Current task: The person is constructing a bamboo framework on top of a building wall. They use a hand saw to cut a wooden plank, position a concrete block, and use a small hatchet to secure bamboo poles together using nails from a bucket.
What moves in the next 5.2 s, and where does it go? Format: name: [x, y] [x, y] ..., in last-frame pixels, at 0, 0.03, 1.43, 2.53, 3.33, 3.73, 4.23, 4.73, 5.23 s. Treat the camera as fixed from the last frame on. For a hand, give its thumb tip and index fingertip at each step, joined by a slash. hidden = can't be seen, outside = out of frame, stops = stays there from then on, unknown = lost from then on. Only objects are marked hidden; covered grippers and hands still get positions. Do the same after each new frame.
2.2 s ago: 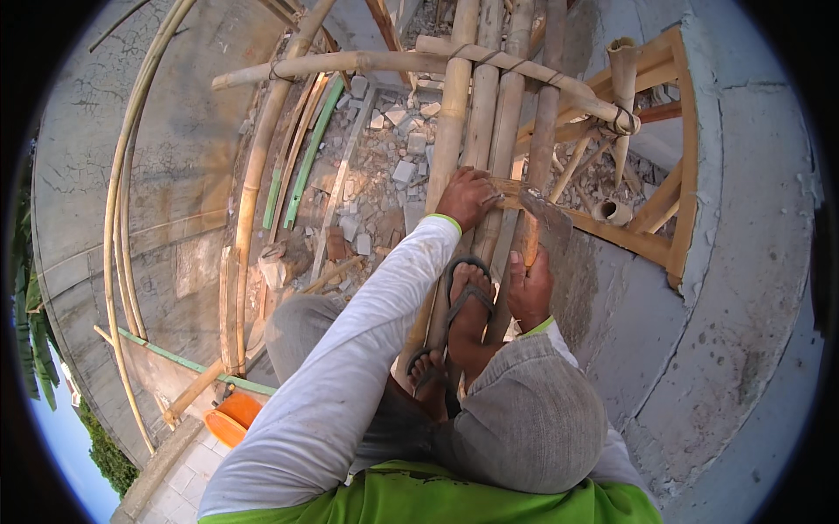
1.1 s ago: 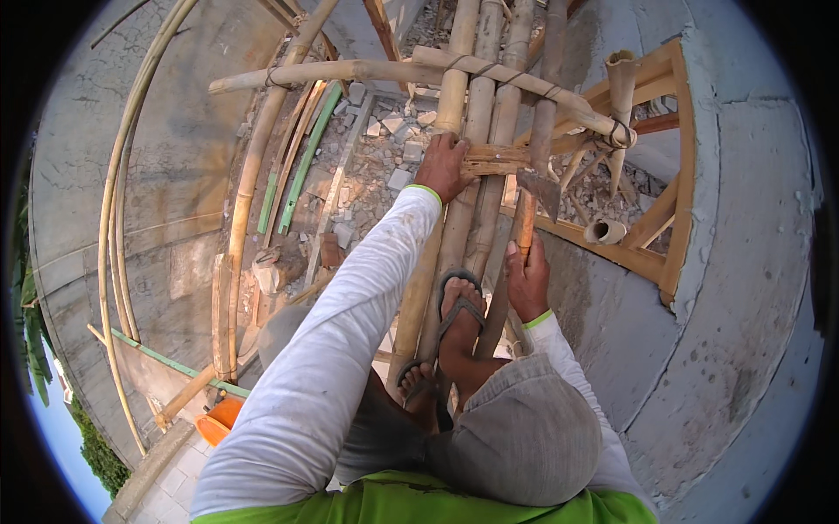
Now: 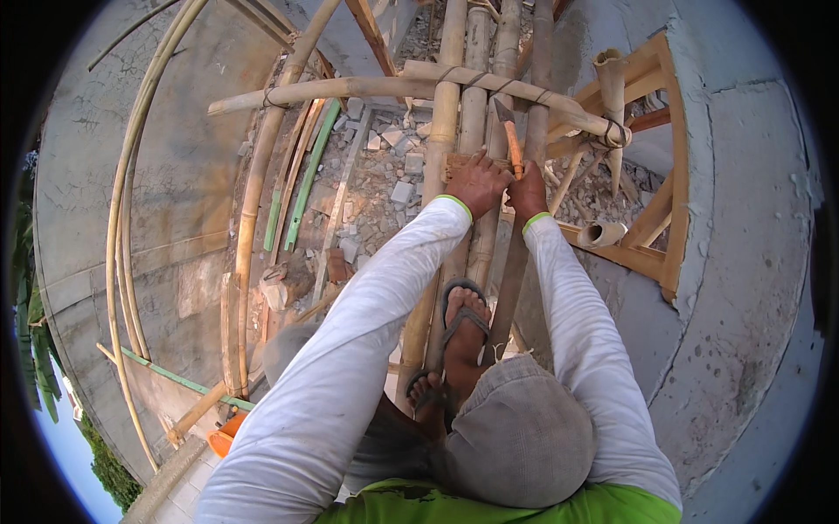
hatchet with wooden handle: [513, 141] [513, 139] [531, 155] [537, 160] [534, 161] [530, 156] [529, 163] [512, 177] [502, 201]
metal nail: hidden hidden hidden hidden hidden [436, 168] [465, 173] [472, 177] hidden
left hand: [495, 184]/[499, 178] [499, 184]/[503, 178] [489, 176]/[482, 171] unknown
right hand: [501, 175]/[516, 168] [503, 175]/[517, 169] [510, 175]/[523, 169] [506, 175]/[515, 173] [515, 173]/[522, 171] [508, 171]/[516, 171] [510, 179]/[519, 180] [499, 205]/[506, 206] [497, 231]/[509, 229]

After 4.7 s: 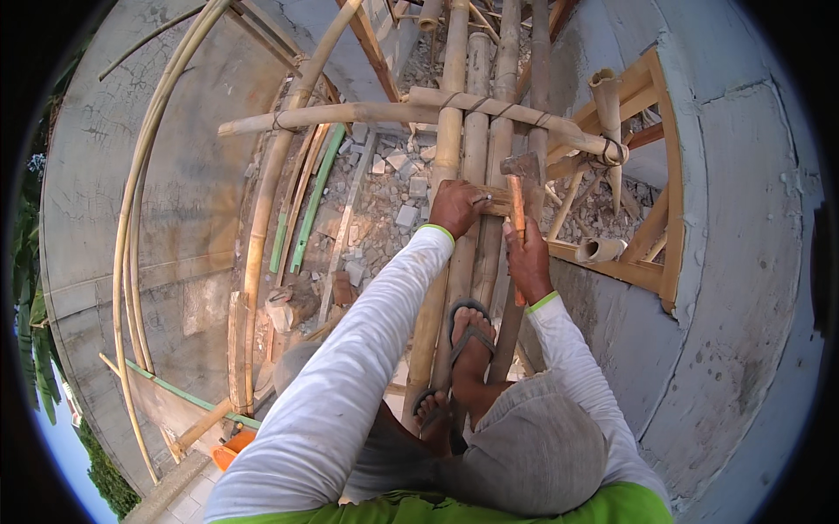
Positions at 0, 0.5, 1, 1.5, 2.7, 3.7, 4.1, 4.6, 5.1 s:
hatchet with wooden handle: [518, 199] [509, 223] [521, 222] [518, 215] [524, 177] [517, 163] [523, 162] [551, 165] [520, 184]
short wooden plank: [496, 202] [493, 200] [495, 202] [486, 193] [491, 165] [486, 166] [489, 165] stops
left hand: [487, 201]/[484, 197] [489, 204]/[489, 199] [486, 204]/[486, 198] [464, 209]/[463, 179] [468, 182]/[468, 155] stops
right hand: [505, 226]/[512, 227] [504, 251]/[515, 250] [504, 249]/[514, 245] [509, 247]/[516, 235] [515, 216]/[523, 218] [514, 209]/[523, 207] stops

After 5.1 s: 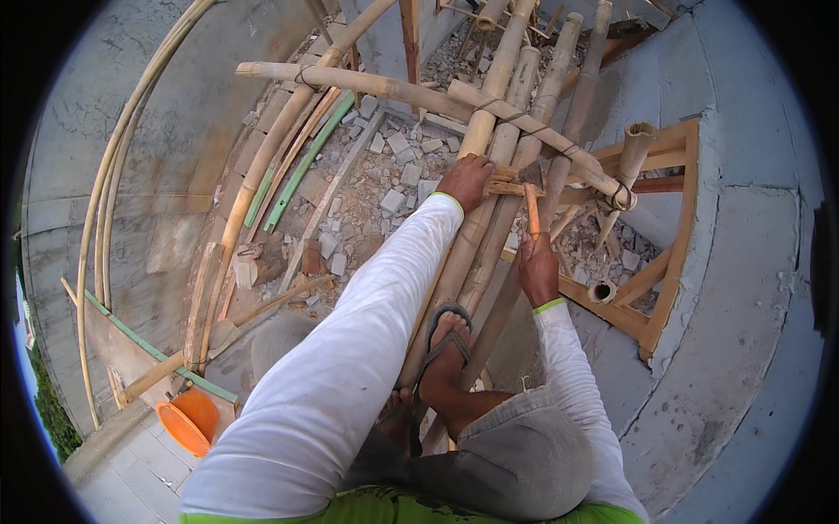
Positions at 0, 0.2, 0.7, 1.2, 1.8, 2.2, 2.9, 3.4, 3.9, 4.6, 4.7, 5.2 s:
hatchet with wooden handle: [532, 204] [549, 182] [582, 217] [531, 202] [603, 204] [581, 212] [571, 188] [537, 198] [564, 245] hidden hidden hidden
short wooden plank: [506, 182] [505, 179] [514, 180] [503, 184] [508, 180] [514, 181] [510, 181] [507, 183] [483, 155] [243, 396] [238, 438] outside
left hand: [479, 186]/[489, 162] [476, 186]/[485, 162] [482, 189]/[491, 165] [481, 191]/[490, 166] [481, 190]/[489, 165] [482, 191]/[491, 167] [480, 187]/[489, 168] [485, 193]/[491, 170] [468, 169]/[472, 164] [262, 424]/[227, 405] [257, 469]/[227, 441] outside/[181, 509]
right hand: [524, 230]/[532, 232] [529, 225]/[536, 226] [530, 231]/[536, 233] [526, 233]/[532, 239] [532, 226]/[539, 228] [534, 233]/[542, 234] [532, 226]/[537, 231] [528, 236]/[535, 241] [523, 260]/[522, 260] unknown

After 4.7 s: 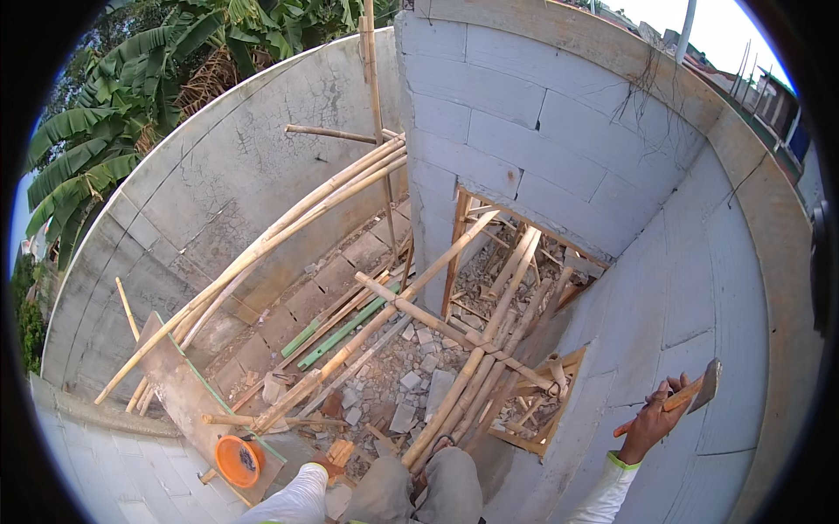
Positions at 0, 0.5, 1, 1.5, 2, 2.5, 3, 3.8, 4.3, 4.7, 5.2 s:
hatchet with wooden handle: [683, 396] [725, 385] [459, 458] [380, 460] [319, 470] [319, 471] [288, 473] [249, 492] [267, 487] [251, 505] [247, 503]
short wooden plank: [337, 456] [381, 440] [395, 474] [342, 485] [308, 516] [320, 495] [289, 496] [271, 514] [281, 511] outside outside
left hand: [344, 470]/[321, 459] [392, 466]/[362, 442] [406, 509]/[408, 462] [364, 513]/[348, 482] outside/[321, 501] [341, 508]/[316, 490] [317, 510]/[284, 488] unknown
right hand: [669, 382]/[681, 375] [692, 382]/[684, 372] [441, 456]/[441, 454] [357, 462]/[371, 450] [302, 489]/[317, 466] [312, 484]/[313, 471] [281, 491]/[281, 478] [240, 504]/[246, 489] [262, 500]/[265, 486] [248, 517]/[249, 505] [246, 517]/[248, 504]

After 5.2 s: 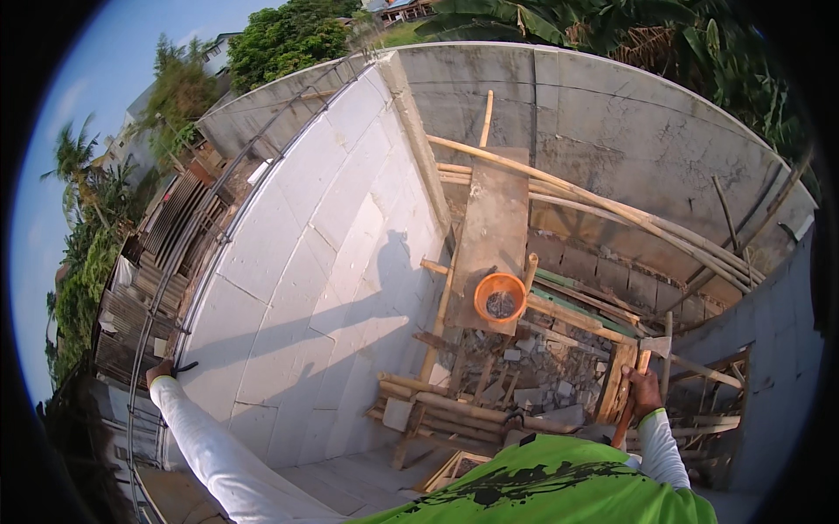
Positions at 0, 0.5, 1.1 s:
hatchet with wooden handle: [641, 367] [632, 368] [621, 379]
short wooden plank: [616, 383] [607, 386] [596, 392]
pink and black tape measure: [146, 372] [140, 374] [486, 419]
left hand: [168, 361]/[162, 369] [150, 360]/[136, 382] [464, 415]/[482, 405]
right hand: [626, 370]/[624, 364] [618, 371]/[617, 364] [610, 377]/[608, 373]

